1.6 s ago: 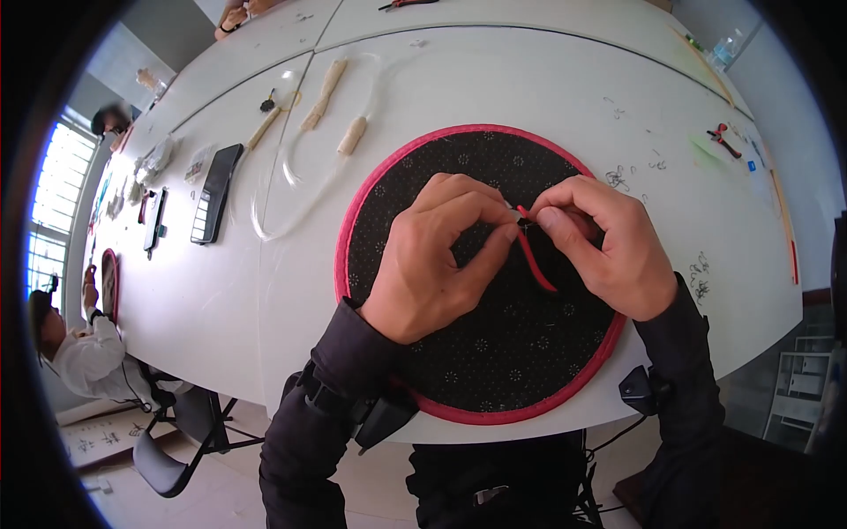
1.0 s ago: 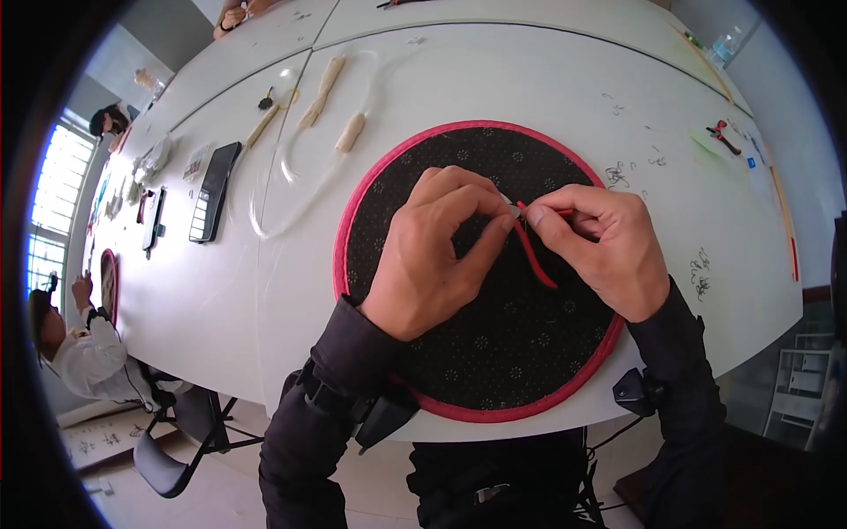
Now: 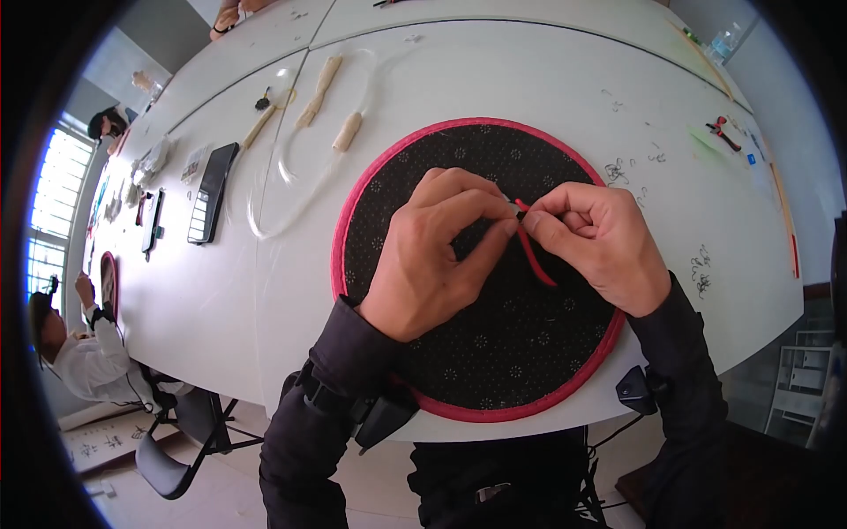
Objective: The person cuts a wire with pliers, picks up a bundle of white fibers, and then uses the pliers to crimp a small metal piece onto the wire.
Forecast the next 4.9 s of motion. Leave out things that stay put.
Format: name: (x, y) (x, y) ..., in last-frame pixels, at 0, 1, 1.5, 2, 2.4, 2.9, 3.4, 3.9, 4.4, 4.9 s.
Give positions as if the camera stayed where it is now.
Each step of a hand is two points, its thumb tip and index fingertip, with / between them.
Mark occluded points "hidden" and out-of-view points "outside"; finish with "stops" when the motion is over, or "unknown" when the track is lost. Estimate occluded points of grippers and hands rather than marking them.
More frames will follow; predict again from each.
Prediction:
left hand: (504, 232)/(503, 218) (500, 226)/(496, 214) (498, 223)/(494, 212) (507, 219)/(500, 214) (508, 221)/(500, 214) (501, 203)/(498, 209) (504, 226)/(502, 220) (519, 223)/(516, 222) (496, 196)/(492, 193) (512, 239)/(515, 233)
right hand: (535, 220)/(536, 228) (536, 217)/(536, 217) (542, 216)/(542, 215) (547, 209)/(545, 211) (550, 203)/(545, 207) (534, 220)/(534, 219) (539, 218)/(541, 214) (542, 206)/(539, 208) (532, 233)/(537, 225) (541, 212)/(542, 207)

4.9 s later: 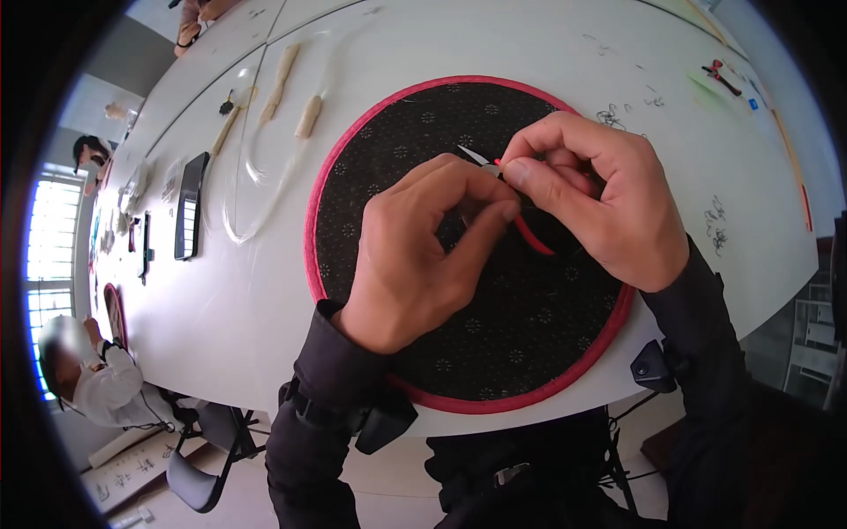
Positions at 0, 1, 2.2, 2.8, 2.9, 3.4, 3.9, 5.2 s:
thin metal wire: (510, 189) (504, 168) (501, 182) (484, 189) (485, 186) (514, 193) (507, 184) (507, 184)
left hand: (491, 207)/(494, 200) (480, 181)/(473, 175) (483, 199)/(477, 188) (469, 180)/(460, 168) (465, 182)/(458, 171) (499, 217)/(499, 206) (493, 196)/(490, 191) (492, 201)/(488, 193)
right hand: (520, 171)/(521, 165) (540, 154)/(526, 164) (522, 175)/(526, 173) (516, 211)/(513, 200) (519, 202)/(511, 189) (523, 174)/(516, 172) (517, 183)/(510, 186) (527, 174)/(524, 173)

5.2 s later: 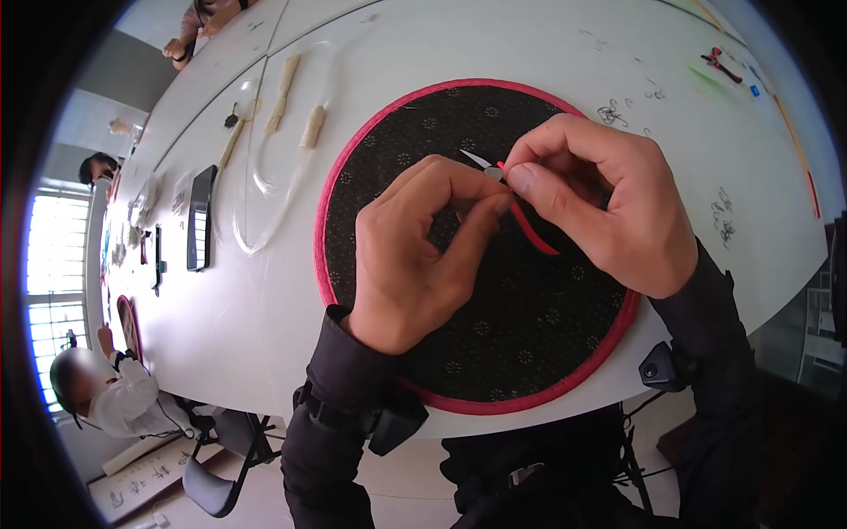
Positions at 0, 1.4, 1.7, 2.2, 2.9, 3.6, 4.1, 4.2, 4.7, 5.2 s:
left hand: (494, 205)/(490, 197) (498, 213)/(498, 203) (492, 198)/(492, 196) (480, 187)/(478, 184) (492, 196)/(490, 194) (498, 208)/(493, 204) (495, 198)/(492, 200) (489, 195)/(487, 196) (482, 193)/(479, 190) (501, 206)/(501, 202)
right hand: (526, 178)/(524, 176) (528, 169)/(530, 168) (523, 183)/(525, 186) (520, 193)/(520, 189) (522, 181)/(525, 185) (530, 181)/(529, 175) (521, 185)/(521, 187) (519, 191)/(516, 193) (529, 187)/(524, 181) (524, 175)/(521, 176)

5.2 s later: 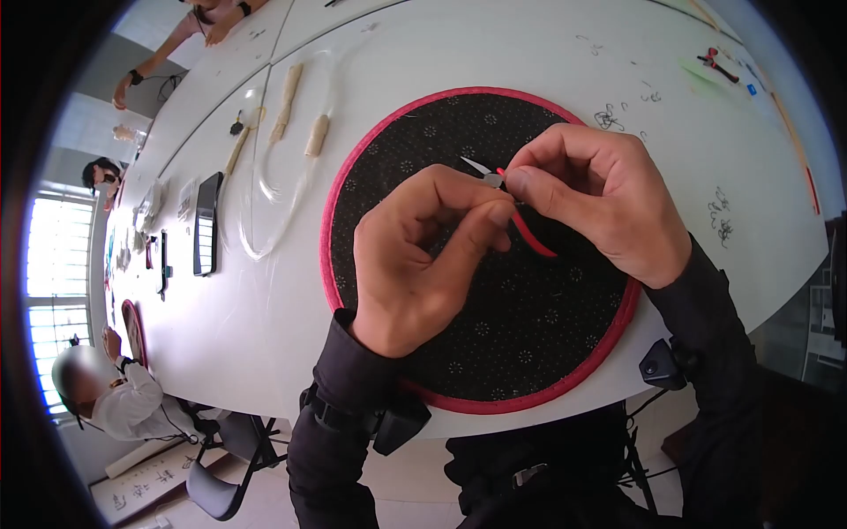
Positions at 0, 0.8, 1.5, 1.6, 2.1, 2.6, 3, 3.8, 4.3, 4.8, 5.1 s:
thin metal wire: (508, 194) (511, 194) (493, 198) (492, 197) (508, 197) (491, 196) (500, 193) (513, 203) (512, 198) (501, 193) (489, 185)
left hand: (499, 212)/(499, 208) (493, 216)/(493, 211) (477, 191)/(475, 191) (478, 191)/(476, 194) (501, 218)/(498, 215) (473, 189)/(474, 189) (486, 205)/(484, 201) (504, 225)/(500, 216) (500, 214)/(496, 207) (481, 197)/(478, 181) (453, 168)/(469, 169)
right hand: (520, 181)/(517, 182) (529, 178)/(530, 169) (513, 214)/(515, 209) (516, 213)/(518, 206) (517, 179)/(517, 182) (508, 211)/(505, 207) (521, 196)/(521, 189) (520, 192)/(522, 197) (516, 201)/(518, 205) (519, 195)/(516, 205) (522, 206)/(526, 229)

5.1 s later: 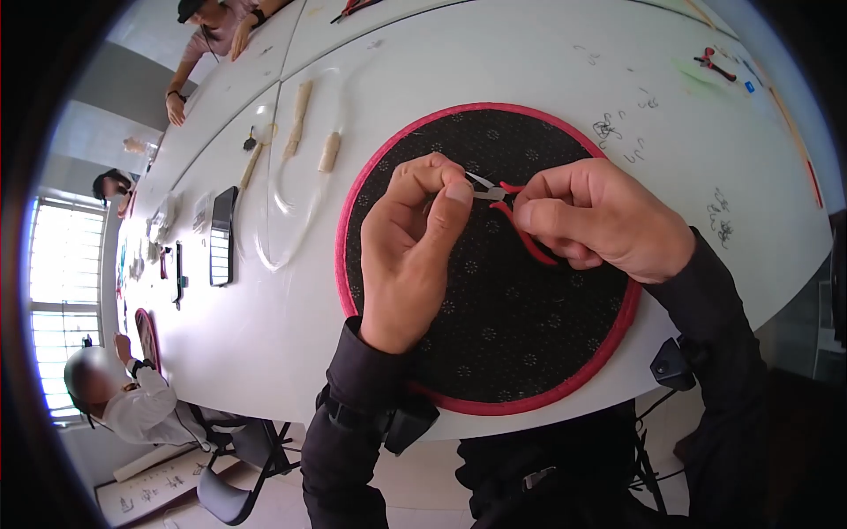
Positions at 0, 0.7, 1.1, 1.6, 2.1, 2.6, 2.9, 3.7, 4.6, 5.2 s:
red-handled pliers: (506, 197) (506, 197) (520, 197) (507, 179) (499, 189) (507, 185) (554, 126) (679, 59) (525, 165) (518, 172)
thin metal wire: (490, 200) (419, 179) (417, 172) (425, 171) (440, 168) (443, 168) (434, 152) (419, 155) (483, 198) (485, 202)
left hand: (456, 185)/(471, 185) (382, 163)/(406, 162) (393, 162)/(413, 160) (404, 168)/(420, 165) (421, 172)/(437, 171) (424, 172)/(440, 175) (410, 170)/(427, 173) (398, 170)/(415, 171) (476, 206)/(474, 200) (477, 207)/(473, 205)
right hand: (520, 218)/(525, 239) (523, 240)/(527, 179) (548, 226)/(550, 179) (506, 188)/(526, 184) (503, 190)/(507, 198) (507, 190)/(522, 202) (561, 119)/(553, 155) (700, 39)/(669, 77) (514, 192)/(513, 190) (511, 198)/(515, 209)

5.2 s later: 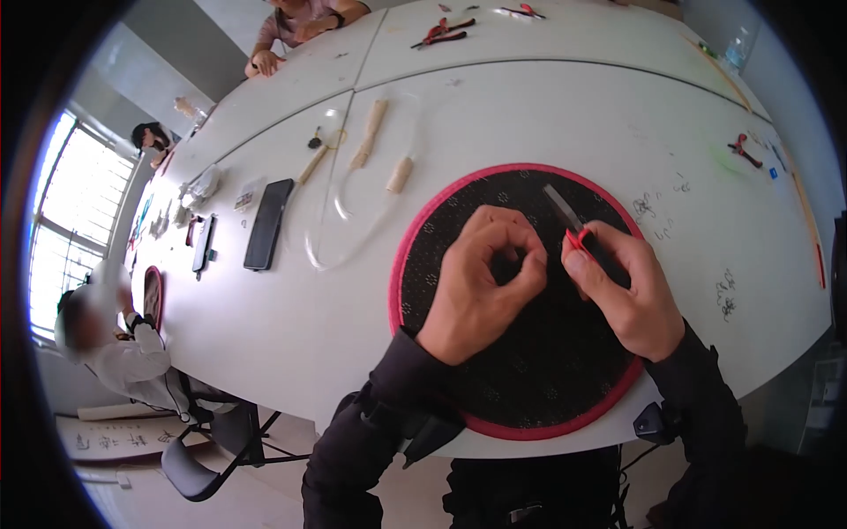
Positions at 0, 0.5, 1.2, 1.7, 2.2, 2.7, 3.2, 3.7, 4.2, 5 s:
red-handled pliers: (580, 237) (581, 230) (602, 213) (568, 225) (572, 223) (570, 226) (565, 227) (573, 218) (569, 223) (567, 228)
thin metal wire: (545, 254) (547, 241) (538, 237) (552, 245) stops
left hand: (538, 257)/(535, 255) (536, 243)/(533, 246) (529, 239)/(528, 243) (536, 253)/(536, 242) (534, 254)/(533, 243) (539, 260)/(536, 247) (538, 254)/(532, 247) (540, 244)/(536, 237) (541, 258)/(542, 241) (540, 249)/(535, 243)
right hand: (573, 256)/(570, 265) (573, 248)/(576, 256) (595, 224)/(588, 218) (560, 241)/(566, 258) (567, 240)/(564, 256) (566, 241)/(567, 264) (560, 247)/(560, 255) (568, 238)/(564, 247) (562, 245)/(560, 257) (561, 249)/(565, 249)

